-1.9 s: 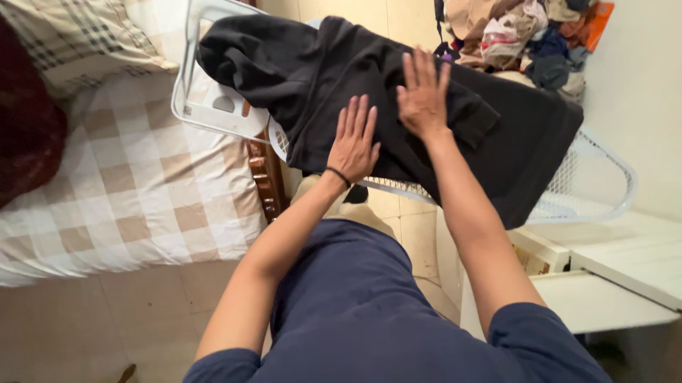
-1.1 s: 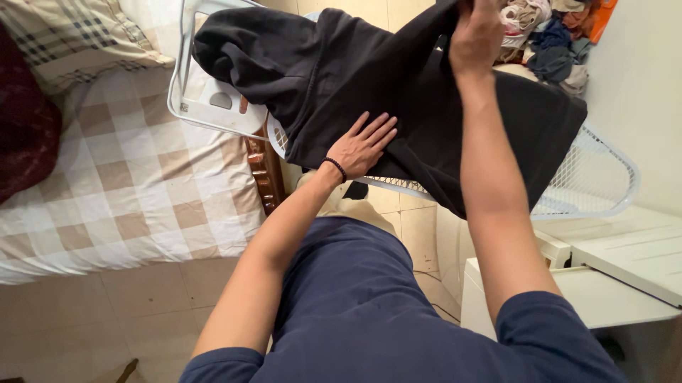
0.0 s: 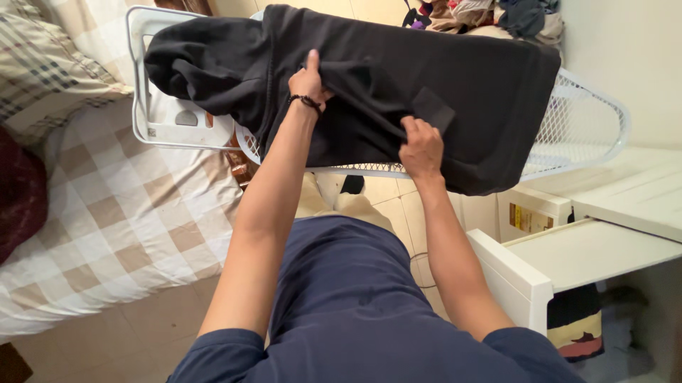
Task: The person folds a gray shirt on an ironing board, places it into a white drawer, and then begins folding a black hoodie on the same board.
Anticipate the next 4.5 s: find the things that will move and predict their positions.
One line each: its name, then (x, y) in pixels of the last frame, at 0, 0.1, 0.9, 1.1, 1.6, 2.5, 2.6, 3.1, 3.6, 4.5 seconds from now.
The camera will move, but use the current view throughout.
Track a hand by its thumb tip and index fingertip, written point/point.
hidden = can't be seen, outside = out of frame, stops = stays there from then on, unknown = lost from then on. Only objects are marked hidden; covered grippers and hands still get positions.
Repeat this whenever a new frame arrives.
black hoodie: (362, 94) (361, 93) (367, 86) (369, 87) (367, 90) (370, 87) (370, 86) (365, 92) (388, 103) (401, 96)
left hand: (315, 50)/(324, 61) (311, 52)/(326, 60) (312, 86)/(316, 103) (328, 118)/(325, 118) (324, 141)/(329, 109) (325, 103)/(326, 90) (339, 124)/(345, 113) (388, 144)/(388, 135) (411, 165)/(418, 150) (414, 148)/(403, 134)
right hand: (410, 135)/(404, 124) (423, 135)/(417, 124) (428, 148)/(440, 142) (427, 139)/(438, 130) (388, 142)/(394, 116) (437, 140)/(443, 141) (422, 162)/(427, 157) (451, 182)/(456, 166) (499, 186)/(503, 173) (557, 150)/(566, 152)

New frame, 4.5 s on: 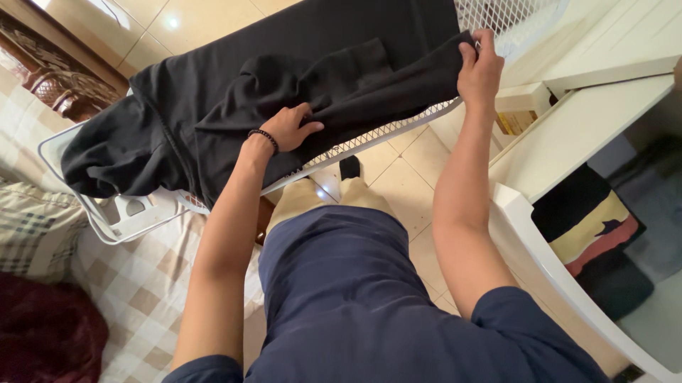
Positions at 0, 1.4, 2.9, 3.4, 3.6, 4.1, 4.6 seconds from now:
black hoodie: (279, 85) (275, 83) (271, 82) (266, 83) (265, 85) (264, 96) (272, 99)
left hand: (321, 123)/(309, 115) (301, 158)/(302, 127) (216, 100)/(226, 101) (231, 104)/(243, 96) (229, 114)/(238, 103) (230, 141)/(236, 127) (222, 154)/(235, 140)
right hand: (463, 41)/(473, 37) (381, 100)/(396, 70) (342, 37)/(341, 29) (358, 53)/(346, 41) (373, 60)/(372, 24) (415, 47)/(435, 19) (446, 49)/(464, 34)

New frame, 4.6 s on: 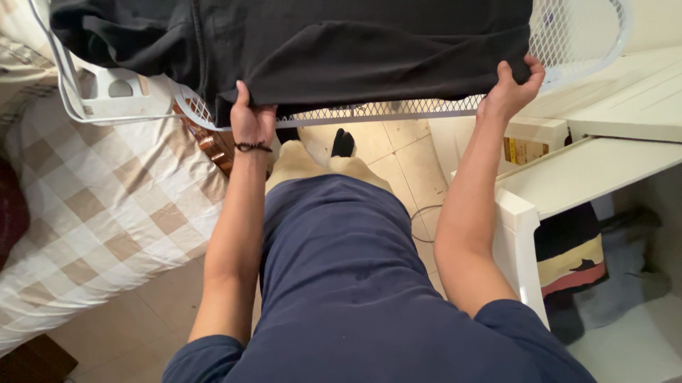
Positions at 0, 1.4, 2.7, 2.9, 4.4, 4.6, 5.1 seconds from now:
black hoodie: (314, 45) (323, 29) (320, 28) (324, 32) (319, 30) (318, 29) (328, 26)
left hand: (237, 84)/(255, 73) (389, 48)/(400, 23) (348, 67)/(322, 22) (350, 75)/(346, 31) (431, 37)/(426, 36) (421, 40)/(430, 24) (403, 84)/(423, 53)
right hand: (502, 65)/(525, 58) (411, 78)/(408, 64) (398, 76)/(435, 41) (381, 87)/(393, 49) (478, 38)/(491, 44) (469, 46)/(506, 48) (429, 76)/(459, 41)

